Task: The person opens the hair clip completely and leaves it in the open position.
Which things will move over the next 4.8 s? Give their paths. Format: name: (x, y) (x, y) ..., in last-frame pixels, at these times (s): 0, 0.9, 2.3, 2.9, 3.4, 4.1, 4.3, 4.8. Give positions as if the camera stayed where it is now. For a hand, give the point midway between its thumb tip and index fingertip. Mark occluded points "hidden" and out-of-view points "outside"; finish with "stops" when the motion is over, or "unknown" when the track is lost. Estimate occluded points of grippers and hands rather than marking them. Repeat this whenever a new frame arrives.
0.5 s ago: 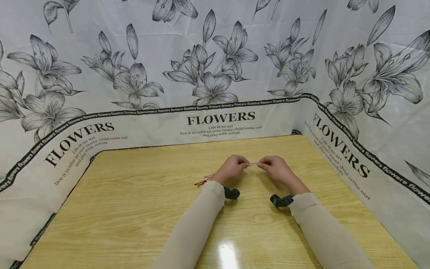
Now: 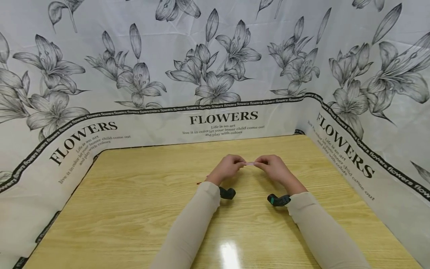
light pink hair clip: (250, 164) (238, 164) (221, 167) (215, 168) stops
left hand: (252, 163) (240, 164) (223, 167) (217, 169) stops
right hand: (260, 163) (248, 163) (230, 166) (225, 167) stops

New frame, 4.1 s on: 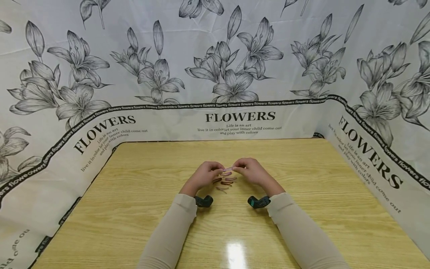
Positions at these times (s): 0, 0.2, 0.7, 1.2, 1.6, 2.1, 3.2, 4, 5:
light pink hair clip: (228, 170) (228, 170) (229, 170) (229, 171) (228, 171) (228, 172) (225, 168) (218, 166) (212, 171)
left hand: (231, 169) (231, 170) (231, 170) (232, 171) (231, 171) (230, 170) (228, 168) (221, 165) (214, 168)
right hand: (239, 168) (239, 169) (240, 169) (239, 170) (239, 170) (238, 170) (235, 168) (228, 164) (221, 169)

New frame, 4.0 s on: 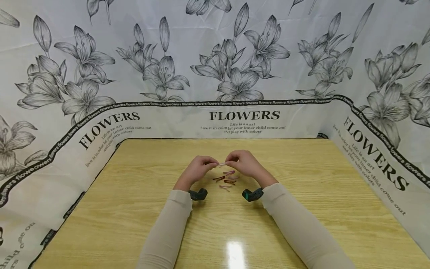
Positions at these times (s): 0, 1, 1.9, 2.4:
light pink hair clip: (222, 164) (215, 169) (213, 173) (213, 174)
left hand: (225, 163) (217, 166) (217, 171) (217, 172)
right hand: (232, 163) (225, 167) (224, 172) (224, 173)

